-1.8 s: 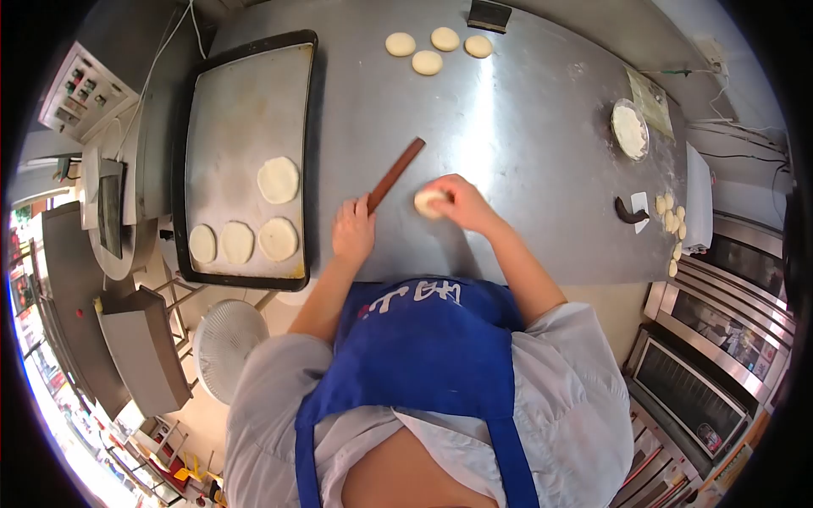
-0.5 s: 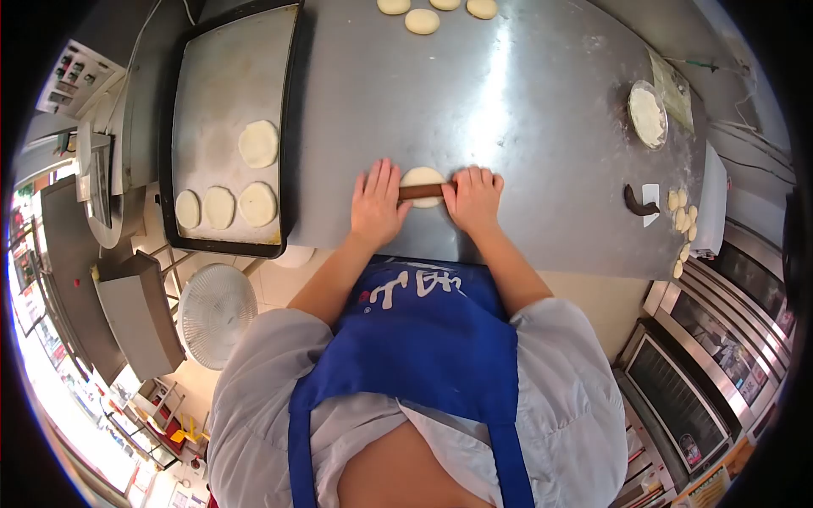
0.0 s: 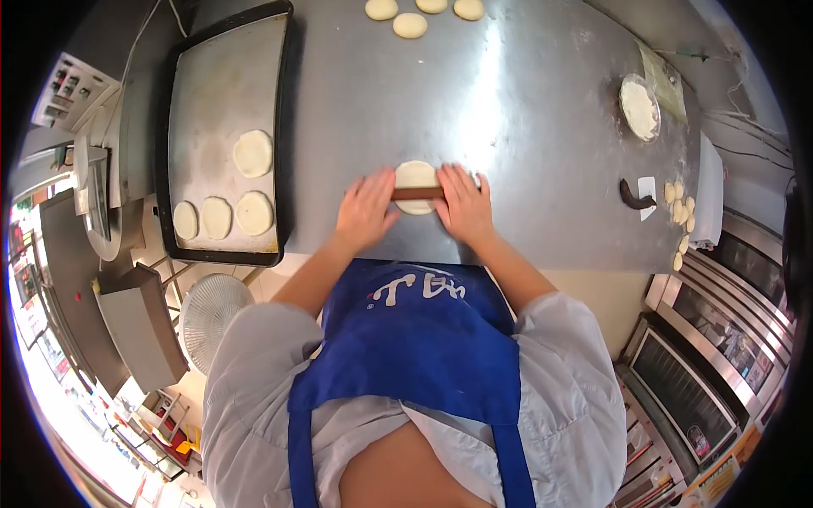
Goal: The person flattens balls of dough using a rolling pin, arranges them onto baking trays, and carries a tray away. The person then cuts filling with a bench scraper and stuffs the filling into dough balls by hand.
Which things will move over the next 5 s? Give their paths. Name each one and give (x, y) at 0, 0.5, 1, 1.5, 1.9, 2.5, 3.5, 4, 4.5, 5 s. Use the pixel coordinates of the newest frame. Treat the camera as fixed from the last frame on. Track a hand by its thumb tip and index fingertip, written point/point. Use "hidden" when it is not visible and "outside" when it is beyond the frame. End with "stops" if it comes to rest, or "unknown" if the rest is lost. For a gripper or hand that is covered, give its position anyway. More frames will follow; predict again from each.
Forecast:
wooden rolling pin: (414, 193) (426, 210) (417, 191) (398, 156) (393, 173) (416, 219) (408, 206) (414, 196) (369, 183) (373, 155)
round dough piece: (415, 187) (422, 188) (409, 182) (405, 182) (405, 178) (412, 193) (257, 91) stops
round dough piece: (409, 25) (409, 25) (409, 25) (409, 25) (409, 25) (409, 25) (409, 25) (405, 43) (396, 130) (400, 148)
left hand: (394, 211)/(389, 173) (418, 190)/(410, 181) (407, 163)/(398, 136) (402, 142)/(386, 107) (383, 181)/(375, 147) (416, 193)/(412, 182) (268, 92)/(247, 75) (386, 218)/(391, 193) (360, 210)/(353, 184) (357, 190)/(350, 166)
right hand: (437, 203)/(443, 174) (443, 225)/(444, 203) (442, 199)/(444, 186) (431, 152)/(448, 120) (420, 172)/(433, 138) (447, 219)/(448, 202) (429, 163)/(439, 139) (403, 43)/(417, 31) (397, 131)/(400, 115) (379, 190)/(391, 169)

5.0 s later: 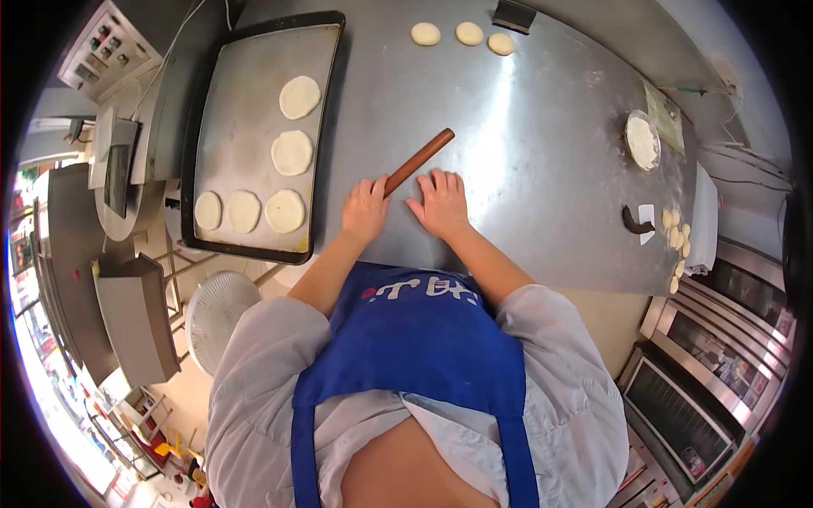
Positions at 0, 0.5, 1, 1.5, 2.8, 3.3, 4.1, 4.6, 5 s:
wooden rolling pin: (406, 169) (410, 172) (431, 173) (435, 173) (417, 183) (429, 236) (425, 177) (422, 171) (393, 180)
round dough piece: (435, 164) (437, 180) (438, 195) (439, 198) (417, 205) (426, 211) (316, 55) (314, 48) (314, 48)
round dough piece: (426, 34) (426, 34) (426, 34) (426, 34) (426, 34) (426, 34) (426, 34) (424, 38) (423, 152)
left hand: (387, 200)/(384, 176) (395, 201)/(392, 179) (413, 155)/(399, 123) (429, 157)/(425, 139) (414, 161)/(405, 132) (423, 204)/(421, 194) (304, 38)/(308, 41) (411, 195)/(418, 165) (385, 204)/(383, 178)
right hand: (411, 201)/(422, 183) (408, 186)/(418, 154) (452, 151)/(468, 131) (457, 156)/(471, 133) (438, 170)/(452, 143) (457, 226)/(457, 211) (441, 179)/(445, 159) (427, 34)/(436, 23) (427, 154)/(424, 132)

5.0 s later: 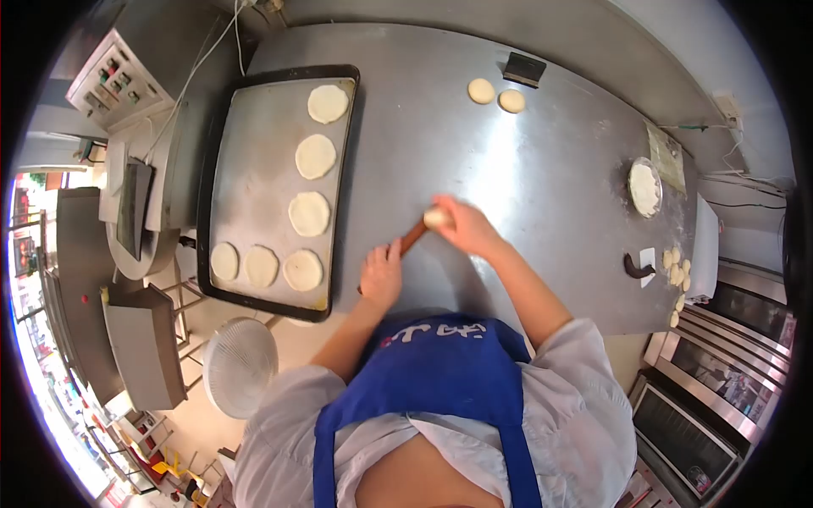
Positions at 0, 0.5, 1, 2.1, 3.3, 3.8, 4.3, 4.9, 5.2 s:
wooden rolling pin: (406, 241) (406, 232) (398, 238) (439, 238) (426, 247) (425, 241) (437, 283) stops
round dough piece: (436, 217) hidden hidden (446, 260) (429, 264) (430, 264) (436, 260) (282, 214) (275, 208)
left hand: (399, 264)/(397, 239) (397, 253)/(395, 228) (391, 267)/(386, 245) (440, 226)/(439, 211) (411, 224)/(397, 191) (407, 221)/(399, 196) (435, 259)/(429, 246) (257, 204)/(274, 194) (265, 196)/(259, 186)
right hand: (440, 220)/(437, 198) (426, 259)/(434, 247) (410, 247)/(422, 213) (459, 227)/(472, 201) (445, 233)/(460, 205) (442, 226)/(455, 199) (462, 287)/(461, 276) (468, 292)/(465, 283) (463, 294)/(463, 280)

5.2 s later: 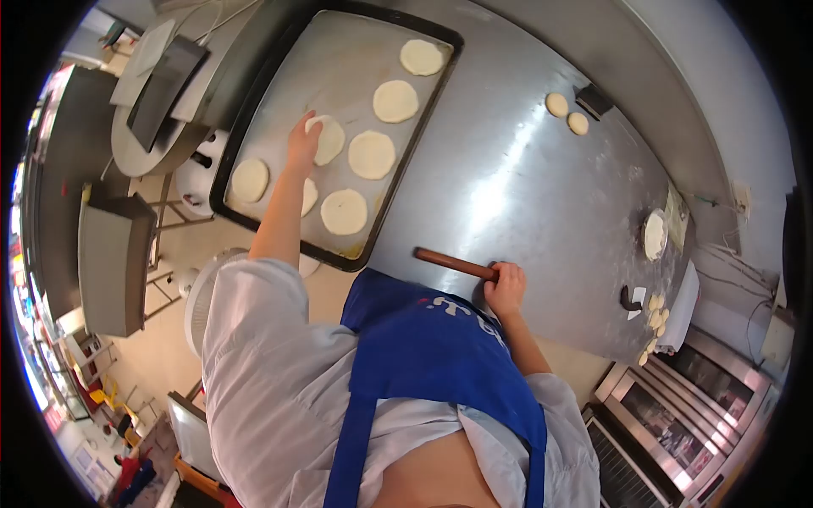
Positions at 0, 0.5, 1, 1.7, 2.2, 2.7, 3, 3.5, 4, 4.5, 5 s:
wooden rolling pin: (467, 267) (470, 276) (467, 227) (450, 219) (475, 250) (478, 239) (481, 225) (480, 286) (497, 262) (448, 224) (495, 240)
round dough piece: (556, 105) (554, 104) (516, 211) (502, 235) (493, 251) (491, 244) (491, 247) (499, 262) (505, 257) (485, 257) (497, 252)
left hand: (318, 123)/(313, 111) (466, 286)/(486, 260) (451, 246)/(463, 220) (432, 239)/(441, 216) (464, 256)/(474, 237) (478, 238)/(482, 206) (483, 218)/(488, 192) (497, 262)/(495, 255) (494, 265)/(496, 226) (442, 250)/(431, 235) (484, 234)/(485, 195)
right hand: (491, 278)/(495, 266) (558, 105)/(571, 102) (519, 211)/(517, 196) (461, 236)/(482, 211) (490, 250)/(506, 238) (505, 238)/(516, 227) (509, 217)/(531, 198) (497, 290)/(505, 281) (514, 263)/(529, 253) (479, 227)/(497, 207) (515, 229)/(528, 222)

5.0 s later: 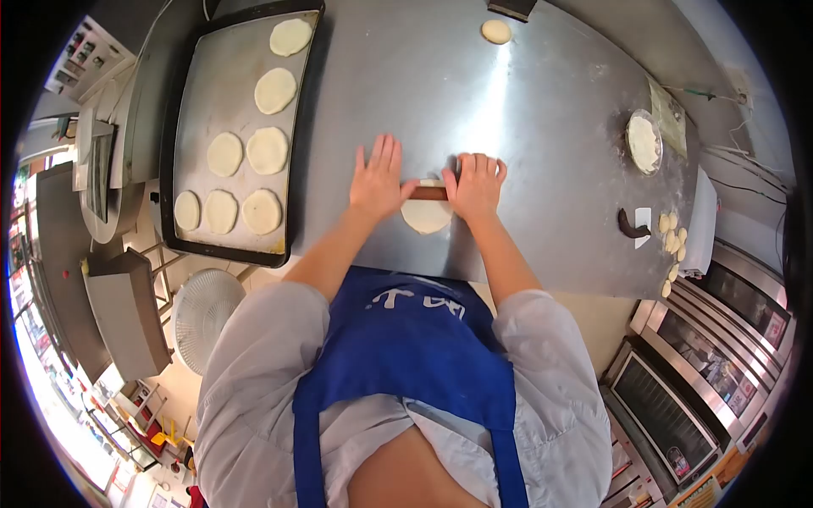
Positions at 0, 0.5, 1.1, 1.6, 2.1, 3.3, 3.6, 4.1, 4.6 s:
wooden rolling pin: (426, 193) (428, 185) (425, 247) (414, 224) (410, 220) (379, 169) (374, 176) (392, 181) (420, 176)
round dough piece: (427, 207) (427, 207) (436, 215) (207, 152) (200, 152) (188, 157) stops
round dough piece: (495, 32) (495, 32) (495, 32) (495, 32) (495, 32) hidden hidden hidden (425, 200)
left hand: (412, 189)/(398, 147) (412, 174)/(408, 147) (433, 218)/(431, 207) (190, 153)/(204, 138) (195, 146)/(187, 142) (370, 185)/(368, 161) (363, 194)/(362, 169) (367, 208)/(366, 188) (410, 150)/(408, 128)
right hand: (447, 174)/(461, 161) (445, 169)/(462, 140) (456, 243)/(459, 228) (456, 240)/(463, 225) (460, 235)/(456, 217) (409, 198)/(415, 197) (396, 198)/(411, 176) (397, 187)/(410, 161) (446, 156)/(458, 142)

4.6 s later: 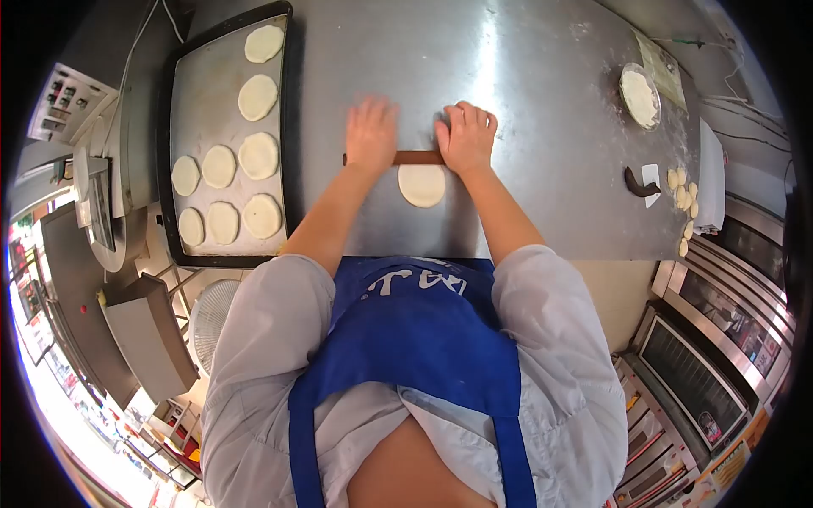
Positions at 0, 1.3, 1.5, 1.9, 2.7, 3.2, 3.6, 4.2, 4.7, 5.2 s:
wooden rolling pin: (412, 157) (401, 158) (400, 193) (404, 198) (395, 191) (370, 166) (313, 136) stops
round dough piece: (422, 182) (397, 178) (398, 177) (403, 171) (227, 102) (219, 107) stops
dark strip of filling: (638, 189) (638, 189) (638, 189) (638, 189) (638, 189) (638, 189) (638, 189) (638, 189) (648, 184) (596, 165)
white plastic bench scraper: (650, 182) (650, 182) (650, 182) (650, 182) (650, 182) (650, 182) (650, 182) (650, 182) (652, 188) (598, 150)
left hand: (400, 133)/(394, 112) (385, 154)/(366, 116) (380, 216)/(370, 178) (393, 168)/(385, 159) (203, 99)/(224, 90) (235, 105)/(206, 91) (428, 281)/(452, 259) (600, 251)/(617, 232) (639, 189)/(640, 177) (599, 171)/(588, 160)
right hand: (436, 134)/(447, 118) (423, 157)/(436, 121) (424, 203)/(426, 167) (423, 200)/(425, 167) (432, 215)/(439, 198) (389, 207)/(396, 185) (457, 291)/(469, 274) (538, 363)/(545, 356) (623, 303)/(628, 295) (619, 164)/(617, 149)

